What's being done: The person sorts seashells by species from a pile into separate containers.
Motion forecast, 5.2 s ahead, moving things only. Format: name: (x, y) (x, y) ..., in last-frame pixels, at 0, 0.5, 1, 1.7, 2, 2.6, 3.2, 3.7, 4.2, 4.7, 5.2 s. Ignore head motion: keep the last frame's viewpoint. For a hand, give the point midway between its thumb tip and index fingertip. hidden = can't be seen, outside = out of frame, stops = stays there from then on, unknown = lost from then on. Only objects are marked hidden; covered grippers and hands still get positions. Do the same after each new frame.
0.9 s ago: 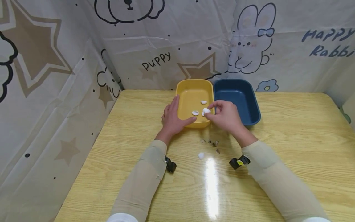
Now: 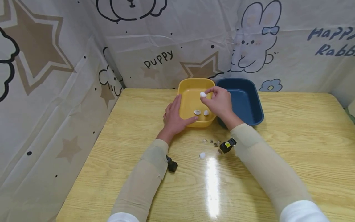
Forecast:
white clam shell: (203, 94) (201, 92) (200, 94) (200, 105) stops
right hand: (202, 96) (200, 94) (199, 95) (203, 93) (204, 96) (203, 107) (205, 123) (204, 138) (202, 148) (203, 154) (202, 154)

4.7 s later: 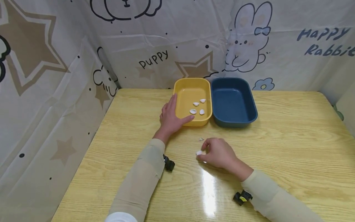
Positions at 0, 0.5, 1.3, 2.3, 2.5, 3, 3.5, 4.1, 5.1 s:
white clam shell: (199, 153) (200, 152) (198, 153) (200, 131) (200, 126) (198, 110) (195, 99) (190, 93) (193, 106)
right hand: (199, 153) (198, 152) (197, 153) (199, 132) (199, 127) (197, 112) (194, 101) (189, 95) (189, 98)

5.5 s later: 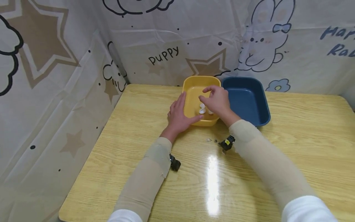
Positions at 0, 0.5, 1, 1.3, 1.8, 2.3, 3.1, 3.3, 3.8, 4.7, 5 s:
small brown spiral shell: (224, 152) (224, 152) (224, 152) (224, 152) (224, 152) (224, 152) (224, 151) (224, 151) (222, 153) (226, 145) (228, 136)
right hand: (201, 95) (206, 100) (217, 113) (219, 120) (220, 135) (223, 145) (223, 151) (222, 152) (221, 153) (225, 145) (228, 137)

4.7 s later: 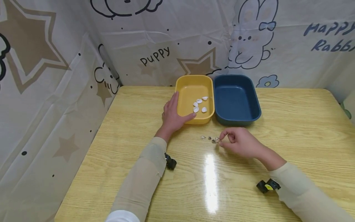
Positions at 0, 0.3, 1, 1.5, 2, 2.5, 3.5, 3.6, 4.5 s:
small brown spiral shell: (219, 141) (220, 133) (223, 106) (224, 92) (220, 90) (219, 92) (219, 96) stops
right hand: (218, 142) (220, 134) (222, 108) (223, 93) (219, 91) (219, 93) (223, 93) (223, 95) (215, 120)

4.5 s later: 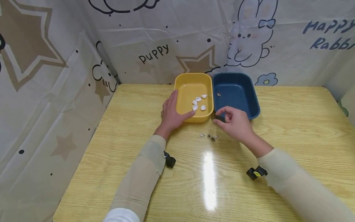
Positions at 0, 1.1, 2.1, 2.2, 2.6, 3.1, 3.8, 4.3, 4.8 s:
small dark spiral shell: (212, 139) (212, 139) (211, 139) (210, 138) (210, 131) (213, 115) (219, 94) stops
right hand: (214, 118) (211, 138) (209, 140) (208, 139) (208, 132) (211, 116) (219, 95) stops

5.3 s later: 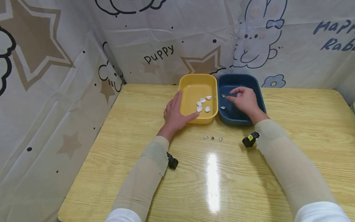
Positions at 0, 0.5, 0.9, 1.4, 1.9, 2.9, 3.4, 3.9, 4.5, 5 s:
small pale spiral shell: (221, 139) (221, 139) (221, 139) (221, 139) (221, 139) (220, 139) (218, 138) (218, 140) (220, 132) (227, 111)
right hand: (227, 96) (227, 97) (225, 106) (224, 117) (223, 129) (219, 139) (218, 139) (217, 139) (219, 132) (226, 112)

